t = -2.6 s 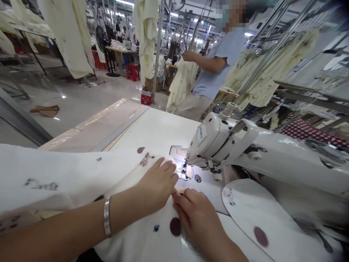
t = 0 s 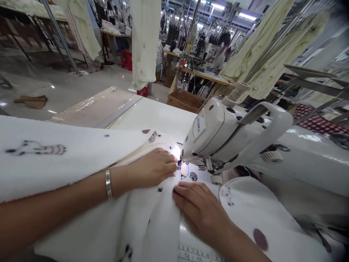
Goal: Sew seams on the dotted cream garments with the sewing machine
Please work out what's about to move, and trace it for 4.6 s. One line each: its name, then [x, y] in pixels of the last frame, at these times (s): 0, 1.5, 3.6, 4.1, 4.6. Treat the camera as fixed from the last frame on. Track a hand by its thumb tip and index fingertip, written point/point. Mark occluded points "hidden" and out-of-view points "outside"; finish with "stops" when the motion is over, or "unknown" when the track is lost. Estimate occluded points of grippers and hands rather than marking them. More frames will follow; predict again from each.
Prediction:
dotted cream garment: [112, 156] [92, 164] [110, 176] stops
right hand: [182, 201]/[172, 195] [174, 207]/[171, 207] unknown

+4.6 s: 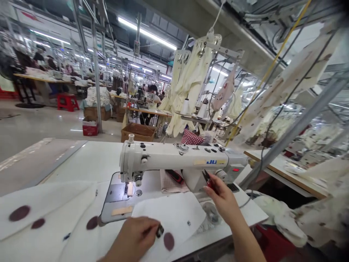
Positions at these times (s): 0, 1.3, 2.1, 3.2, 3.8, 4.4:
red-handled thread snips: [209, 181] [199, 157] [233, 168] [204, 173] stops
metal bobbin case: [159, 231] hidden hidden [130, 217] [124, 225] [114, 239]
bobbin with white thread: hidden hidden hidden [194, 130] [131, 229] [118, 240]
left hand: [153, 224]/[159, 228] [139, 227]/[148, 223] [143, 230]/[148, 226] [126, 220]/[132, 206] [124, 234]/[127, 215] [114, 240]/[116, 228]
right hand: [207, 182]/[206, 170] [200, 160]/[197, 153] [226, 173]/[235, 164] [190, 136]/[190, 134] [133, 222]/[134, 229] [125, 234]/[125, 245]

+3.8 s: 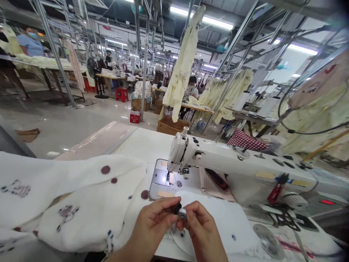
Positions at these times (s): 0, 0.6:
metal bobbin case: [177, 208] [170, 217]
bobbin with white thread: [183, 214] [174, 220]
left hand: [178, 217]/[180, 200] [172, 218]/[172, 208]
right hand: [186, 210]/[184, 215] [180, 217]/[178, 226]

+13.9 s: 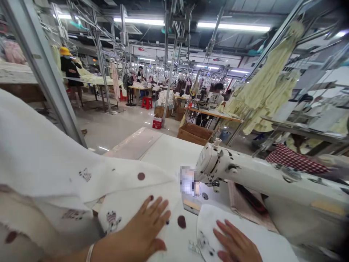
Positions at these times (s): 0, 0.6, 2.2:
dotted cream garment: [117, 200] [129, 188] [133, 185]
left hand: [163, 231]/[171, 207] [179, 197]/[181, 184] [184, 183]/[181, 185]
right hand: [225, 246]/[220, 228] outside/[176, 247] [202, 240]/[196, 234]

